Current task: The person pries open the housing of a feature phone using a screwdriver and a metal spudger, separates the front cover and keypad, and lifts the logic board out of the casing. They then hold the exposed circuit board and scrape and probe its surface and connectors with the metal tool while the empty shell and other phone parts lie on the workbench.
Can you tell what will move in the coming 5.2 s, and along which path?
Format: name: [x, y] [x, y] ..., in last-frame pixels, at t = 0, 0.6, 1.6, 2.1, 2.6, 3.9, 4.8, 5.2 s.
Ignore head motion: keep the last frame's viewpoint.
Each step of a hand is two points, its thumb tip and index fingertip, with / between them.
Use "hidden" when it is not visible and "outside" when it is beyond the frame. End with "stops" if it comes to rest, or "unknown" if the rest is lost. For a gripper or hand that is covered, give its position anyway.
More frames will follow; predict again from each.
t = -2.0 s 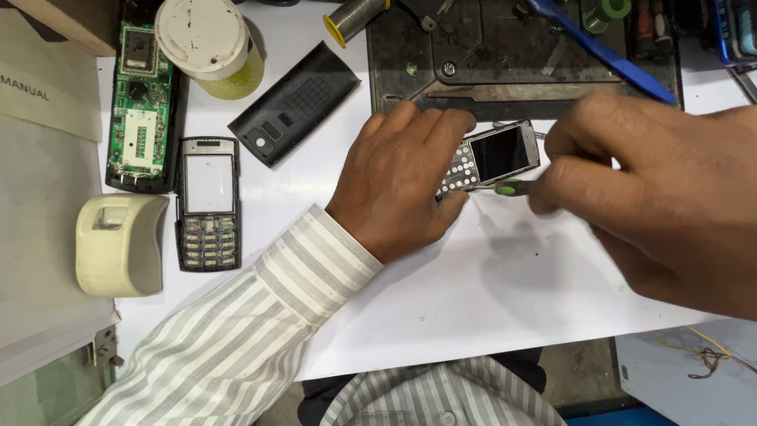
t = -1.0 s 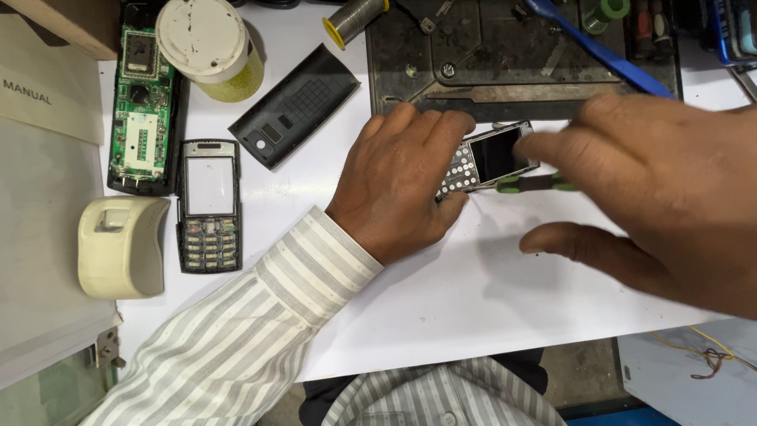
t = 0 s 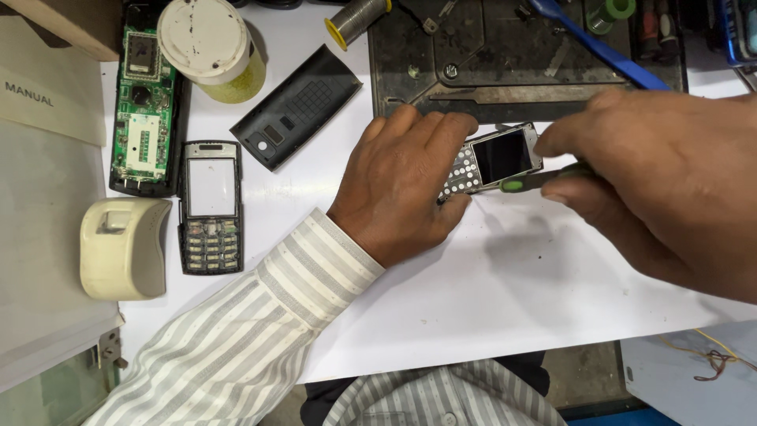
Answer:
feature phone body with exposed screen and keypad contacts: [481, 162] [481, 161] [482, 162] [500, 159] [509, 157] [519, 166] [519, 166] [499, 169]
green and black screwdriver: [532, 181] [534, 172] [554, 169] [561, 22] [567, 39] [567, 50] [604, 27] [631, 23]
left hand: [458, 191]/[468, 126] [456, 188]/[468, 125] [458, 191]/[467, 125] [482, 199]/[489, 177] [492, 192]/[495, 189] [506, 56]/[505, 53] [522, 187]/[513, 113] [490, 199]/[480, 146]
right hand: [560, 200]/[552, 147] [570, 188]/[547, 131] [618, 173]/[601, 140] [601, 29]/[647, 28] [597, 57]/[633, 49] [592, 55]/[620, 52] [615, 48]/[638, 40] [640, 37]/[658, 25]

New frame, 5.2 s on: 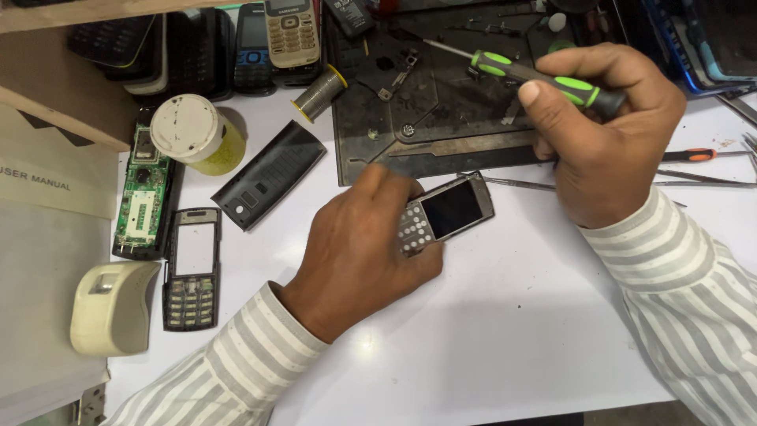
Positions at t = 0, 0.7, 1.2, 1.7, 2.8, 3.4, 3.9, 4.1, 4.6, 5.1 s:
feature phone body with exposed screen and keypad contacts: [438, 215] [378, 171] [378, 173] [382, 175] [380, 183] [393, 190] [389, 186] [390, 186] [404, 198] [414, 203]
green and black screwdriver: [520, 73] [545, 106] [535, 206] [530, 185] [473, 190] [478, 210] stops
long metal spudger: [585, 189] [585, 189] [585, 189] [585, 189] hidden [555, 187] [588, 141] [591, 111] [619, 94] [603, 166]
left hand: [431, 246]/[412, 195] [392, 195]/[392, 162] [326, 145]/[401, 167] [322, 145]/[407, 155] [411, 222]/[394, 162] [420, 225]/[393, 160] [415, 224]/[388, 159] [414, 224]/[387, 159] [420, 239]/[401, 159] [421, 242]/[407, 165]
right hand: [530, 85]/[545, 72] [585, 81]/[575, 104] [568, 161]/[550, 184] [572, 159]/[560, 162] [444, 210]/[452, 175] [516, 192]/[521, 174] [532, 136]/[545, 125] [561, 88]/[558, 79] [550, 108]/[521, 112] [517, 160]/[498, 143]

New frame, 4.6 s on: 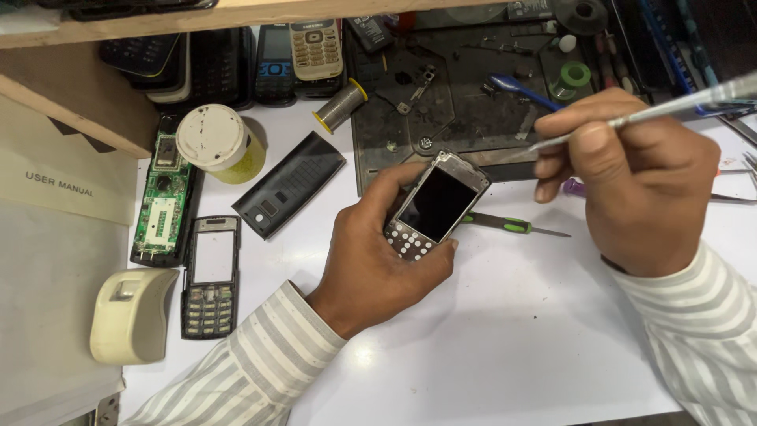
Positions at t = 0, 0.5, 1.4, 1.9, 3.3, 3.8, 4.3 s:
feature phone body with exposed screen and keypad contacts: [433, 211] [443, 215] [444, 225] [444, 224] [397, 188] [402, 203] [422, 229]
green and black screwdriver: [504, 224] [504, 224] [504, 224] [504, 224] [543, 189] hidden hidden
long metal spudger: [639, 116] [627, 182] [612, 117] [610, 138] [540, 152] [492, 202] [494, 195]
left hand: [450, 250]/[431, 173] [450, 254]/[437, 178] [448, 258]/[438, 184] [447, 260]/[438, 190] [430, 218]/[399, 169] [409, 235]/[423, 169] [404, 265]/[467, 196]
right hand: [584, 129]/[552, 131] [553, 177]/[533, 160] [558, 137]/[527, 145] [544, 150]/[525, 152] [533, 196]/[538, 174] [478, 215]/[480, 205] [491, 216]/[490, 200]

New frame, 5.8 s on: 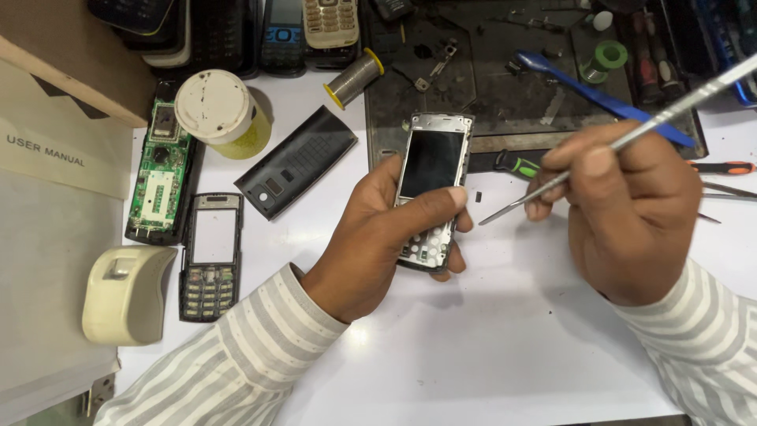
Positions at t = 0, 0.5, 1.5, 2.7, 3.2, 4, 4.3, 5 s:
feature phone body with exposed screen and keypad contacts: [433, 192] [430, 191] [429, 193] [441, 172] [428, 168] [417, 175] [422, 176] [395, 166]
long metal spudger: [621, 142] [595, 214] [599, 200] [600, 165] [587, 203] [568, 234] [570, 246] [458, 316]
left hand: [451, 195]/[449, 181] [417, 153]/[435, 192] [453, 216]/[456, 179] [391, 149]/[458, 141] [397, 147]/[464, 174] [378, 147]/[452, 163] [382, 149]/[455, 163] [350, 138]/[431, 149]
right hand: [595, 156]/[561, 164] [570, 211]/[551, 199] [565, 199]/[554, 186] [604, 156]/[578, 157] [562, 205]/[551, 201] [516, 241]/[501, 228] [503, 254]/[497, 237] [439, 316]/[452, 302]

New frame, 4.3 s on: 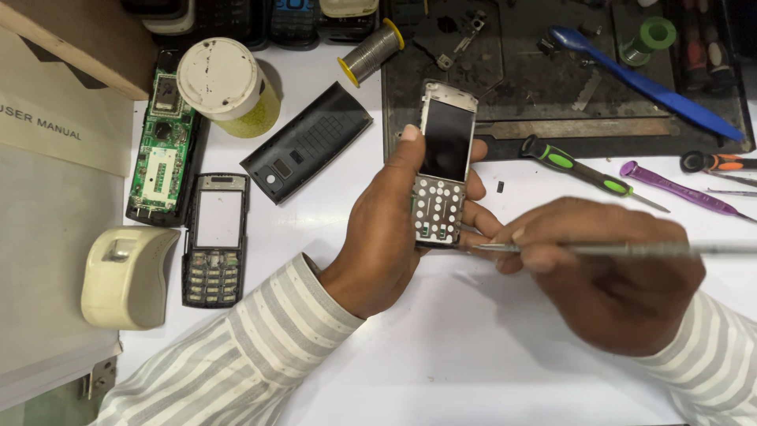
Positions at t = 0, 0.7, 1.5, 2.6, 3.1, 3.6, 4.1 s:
feature phone body with exposed screen and keypad contacts: [445, 163] [416, 151] [455, 155] [484, 147] [471, 157] [461, 168] [467, 156]
long metal spudger: [615, 248] [480, 317] [646, 219] [631, 214] [595, 230] [577, 253] [596, 236]
left hand: [403, 131]/[481, 150] [368, 118]/[456, 133] [434, 133]/[471, 125] [452, 158]/[454, 145] [473, 181]/[455, 145] [476, 194]/[454, 154] [453, 189]/[447, 139]
right hand: [536, 253]/[529, 234] [458, 315]/[475, 302] [609, 232]/[628, 230] [559, 171]/[536, 168] [516, 213]/[520, 183] [492, 235]/[502, 198] [515, 206]/[514, 181]

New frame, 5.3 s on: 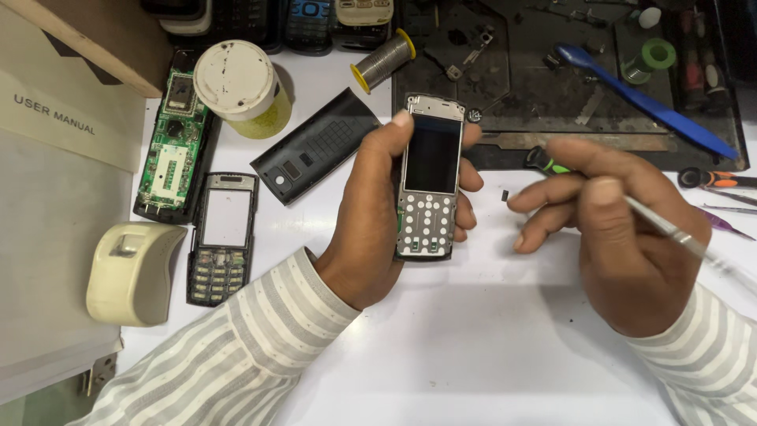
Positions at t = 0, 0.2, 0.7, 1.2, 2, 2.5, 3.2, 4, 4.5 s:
feature phone body with exposed screen and keypad contacts: [431, 178] [434, 181] [439, 188] [444, 192] [448, 195] [447, 192] [431, 182] [424, 178] [388, 158]
long metal spudger: [645, 213] [626, 207] [616, 231] [616, 219] [614, 216] [616, 225] [595, 295] [573, 322] [480, 327]
left hand: [395, 121]/[474, 137] [391, 107]/[482, 143] [400, 110]/[485, 150] [414, 118]/[484, 158] [487, 190]/[491, 156] [415, 122]/[498, 168] [384, 112]/[475, 154] [383, 110]/[466, 151] [336, 99]/[424, 122]
right hand: [600, 192]/[559, 158] [634, 190]/[556, 190] [598, 221]/[559, 226] [604, 213]/[557, 214] [594, 216]/[549, 214] [597, 218]/[552, 216] [547, 285]/[529, 270] [505, 299]/[482, 284] [471, 327]/[439, 303]

